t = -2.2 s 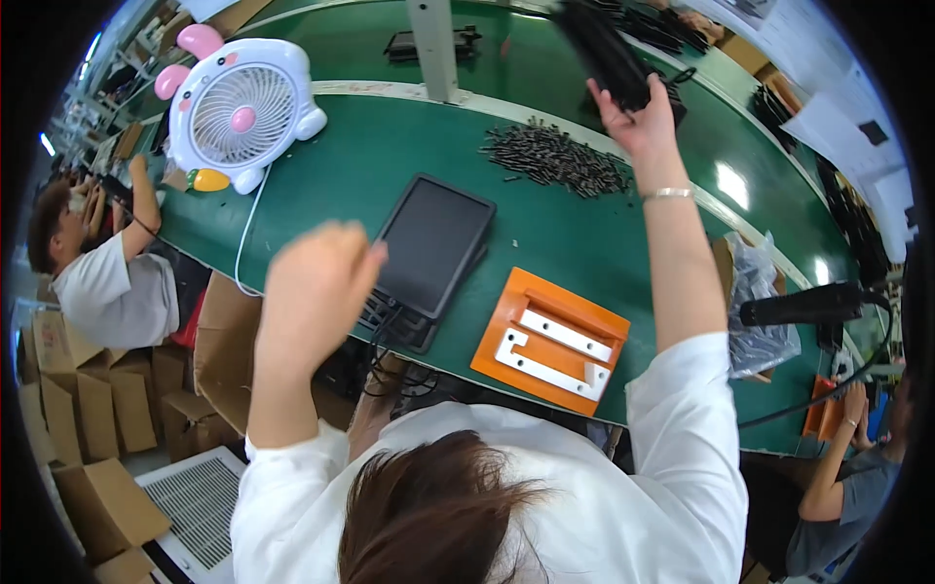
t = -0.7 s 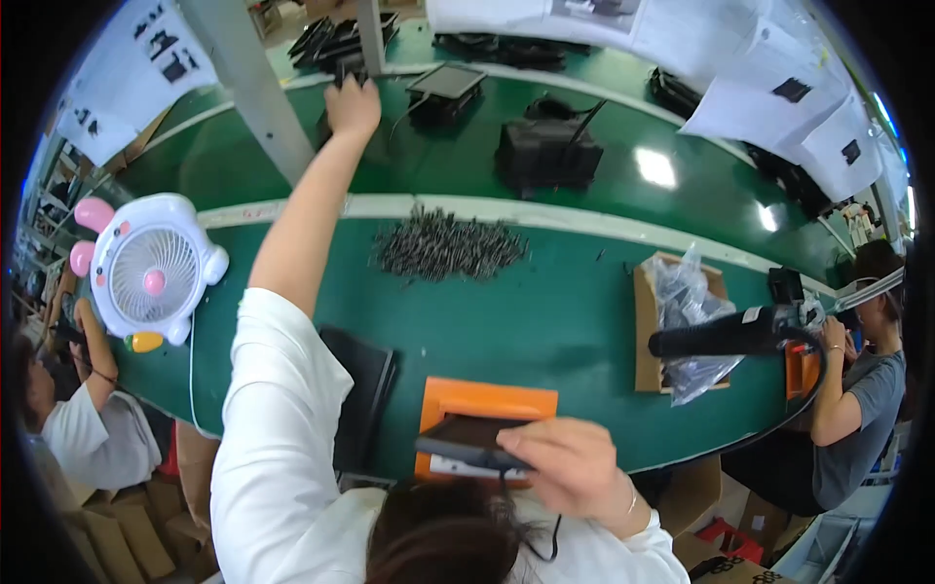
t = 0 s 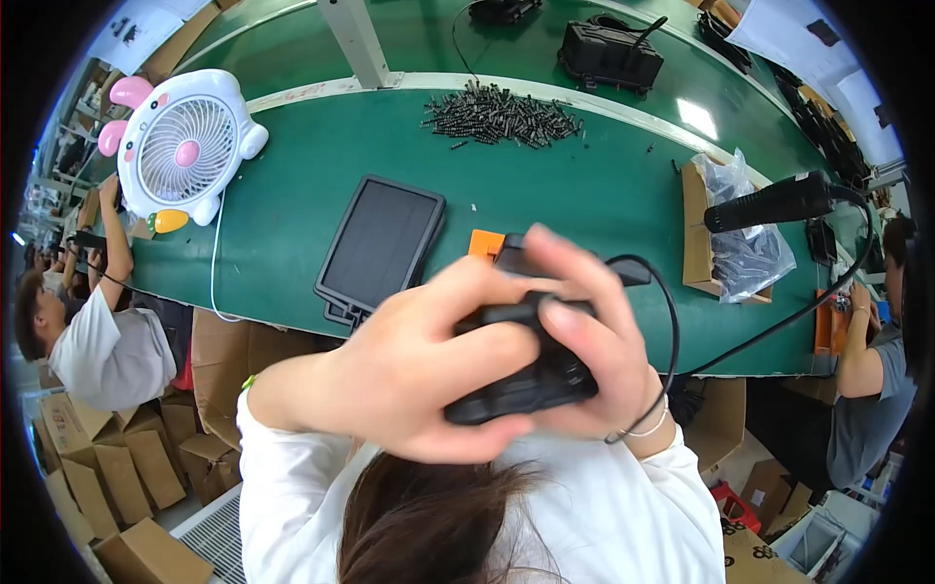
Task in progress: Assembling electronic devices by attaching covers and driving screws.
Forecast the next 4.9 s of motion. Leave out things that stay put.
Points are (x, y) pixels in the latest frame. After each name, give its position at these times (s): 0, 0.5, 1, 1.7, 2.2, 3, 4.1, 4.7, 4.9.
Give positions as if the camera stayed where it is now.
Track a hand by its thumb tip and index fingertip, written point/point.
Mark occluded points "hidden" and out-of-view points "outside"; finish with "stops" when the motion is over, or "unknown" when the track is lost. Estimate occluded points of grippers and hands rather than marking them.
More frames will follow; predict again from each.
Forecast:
black solar panel cover with cable: (562, 264) (564, 261) (548, 268) (546, 269) (596, 275) (579, 263) (586, 266) stops
black camera body: (526, 362) (572, 350) (563, 313) (565, 319) (576, 317) (587, 310) (588, 311) stops
black electric screwdriver: (768, 204) (768, 204) (768, 204) (768, 204) (768, 204) (778, 207) (716, 155) (639, 121) (632, 127)
left hand: (507, 437)/(523, 340) (516, 247)/(529, 240) (524, 241)/(527, 247) (557, 149)/(565, 151) (576, 260)/(616, 252) (557, 283)/(581, 196) (573, 293)/(597, 230) (593, 289)/(601, 230) (595, 288)/(605, 230)
right hand: (536, 403)/(554, 299) (613, 367)/(620, 319) (610, 334)/(604, 263) (576, 338)/(601, 276) (585, 328)/(636, 277) (779, 201)/(792, 186) (853, 154)/(770, 10) (801, 159)/(785, 55) (808, 184)/(791, 65)

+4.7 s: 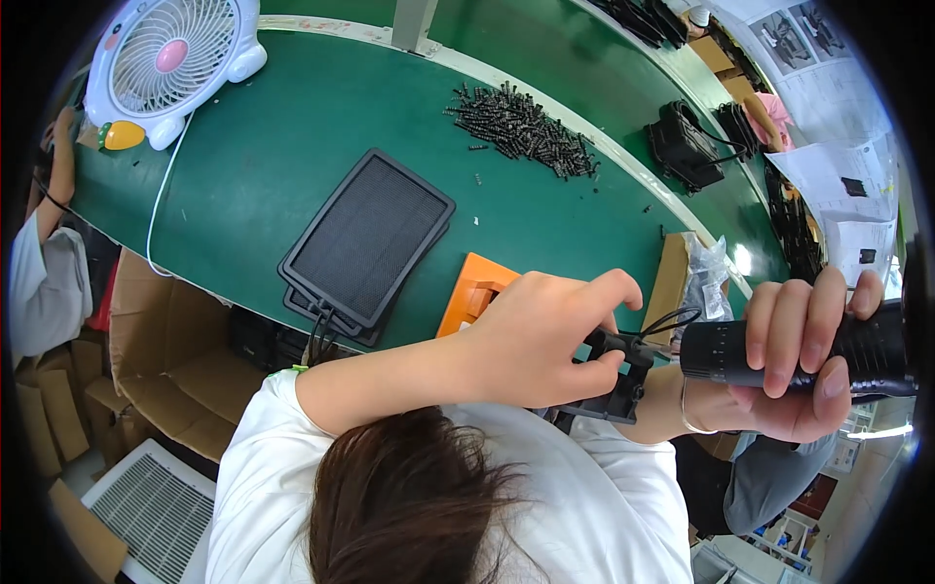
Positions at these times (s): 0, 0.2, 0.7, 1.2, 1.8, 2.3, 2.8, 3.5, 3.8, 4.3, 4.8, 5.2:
black solar panel cover with cable: (614, 343) (616, 342) (606, 339) (600, 329) (599, 403) (568, 373) (628, 365) (513, 382) (515, 388) (556, 404) (554, 391) (556, 393)
black camera body: (611, 388) (612, 385) (602, 383) (591, 371) (594, 505) (563, 533) (558, 480) (576, 512) (559, 508) (547, 476) (557, 502) (563, 499)
black electric screwdriver: (796, 352) (795, 361) (781, 393) (784, 416) (766, 329) stops
left hand: (600, 357)/(627, 308) (602, 356)/(630, 310) (597, 341)/(625, 303) (527, 328)/(544, 283) (563, 459)/(578, 451) (501, 463)/(514, 479) (528, 401)/(542, 388) (531, 449)/(570, 441) (548, 431)/(580, 425) (540, 430)/(548, 429) (527, 445)/(549, 447) (538, 440)/(561, 437)
right hand: (834, 378)/(859, 295) (829, 390)/(858, 302) (826, 384)/(841, 354) (816, 397)/(818, 385) (588, 347)/(570, 345) (618, 302)/(592, 314) (704, 318)/(681, 303) (569, 330)/(490, 323) (585, 308)/(558, 284) (667, 304)/(635, 314) (617, 298)/(589, 321) (630, 293)/(569, 322)

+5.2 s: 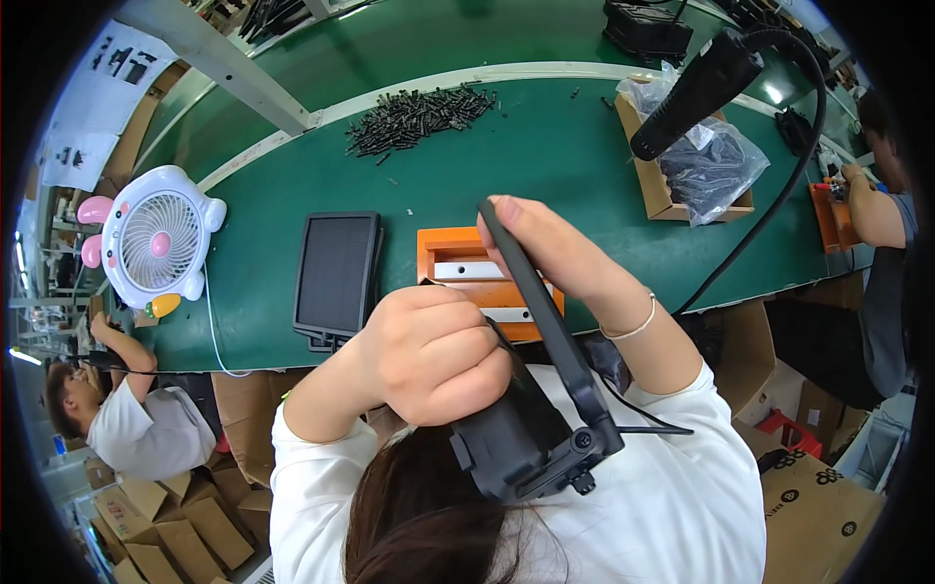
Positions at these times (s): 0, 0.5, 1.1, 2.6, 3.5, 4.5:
black solar panel cover with cable: (546, 318) (542, 333) (539, 330) (536, 120) (563, 150) (567, 149)
black camera body: (504, 426) (487, 439) (483, 439) (544, 164) (583, 187) (583, 189)
black electric screwdriver: (697, 95) (697, 95) (697, 95) (704, 105) (726, 61) (732, 57)
left hand: (486, 371)/(487, 358) (460, 385)/(468, 360) (460, 386)/(469, 359) (507, 156)/(507, 130) (543, 195)/(546, 162) (542, 197)/(545, 165)
right hand: (505, 181)/(489, 245) (477, 205)/(501, 255) (480, 188)/(503, 245) (681, 121)/(738, 95) outside outside

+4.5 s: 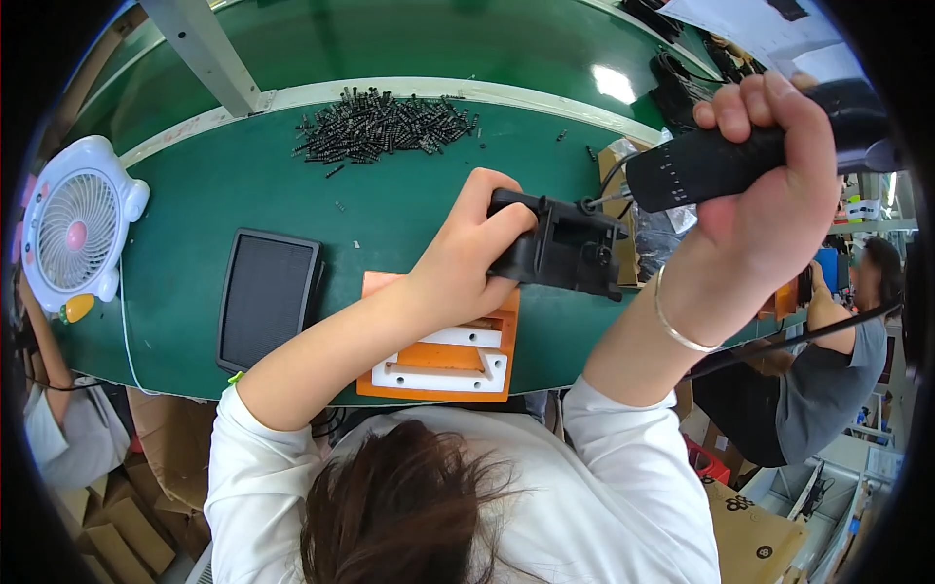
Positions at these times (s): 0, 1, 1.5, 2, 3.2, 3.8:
black solar panel cover with cable: (552, 207) outside outside stops
black camera body: (558, 254) (435, 12) (400, 1) stops
black electric screwdriver: (745, 153) (751, 392) outside stops
bunch of black solar panels with cables: hidden hidden (591, 418) (559, 395) (555, 393) (547, 396)
left hand: (514, 257)/(531, 228) outside outside (255, 368)/(265, 322) (368, 379)/(363, 360) (357, 370)/(356, 353)
right hand: (778, 90)/(770, 83) (733, 386)/(765, 375) (653, 433)/(648, 430) (555, 405)/(560, 402) (560, 391)/(575, 397) (546, 397)/(543, 392)

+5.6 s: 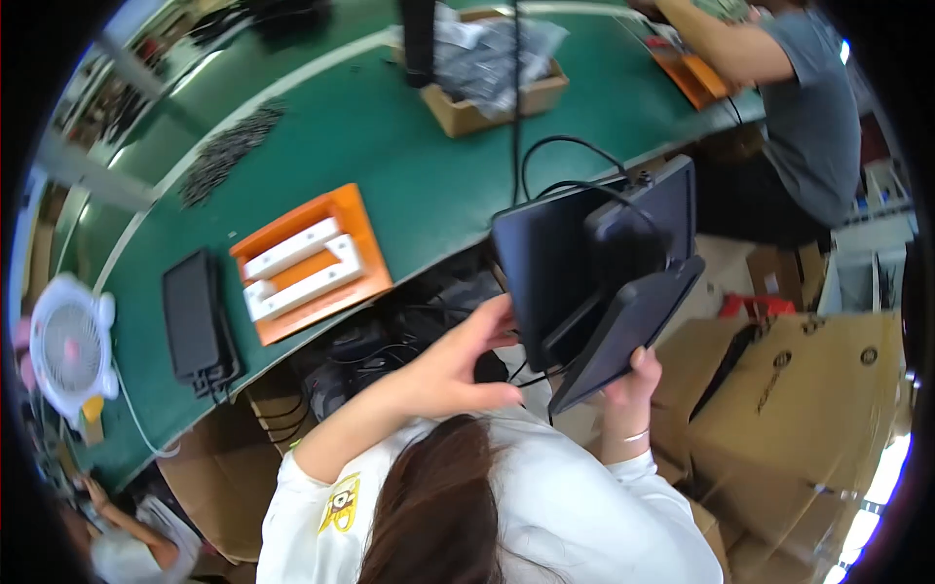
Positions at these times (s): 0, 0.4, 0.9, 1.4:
bunch of black solar panels with cables: (599, 277) (350, 201) (59, 316) (133, 348)
left hand: (506, 393)/(503, 292) (353, 369)/(259, 277) (90, 376)/(51, 376) (149, 373)/(117, 370)
right hand: (639, 355)/(622, 304) (429, 311)/(425, 187) (104, 306)/(65, 196) (146, 334)/(122, 295)

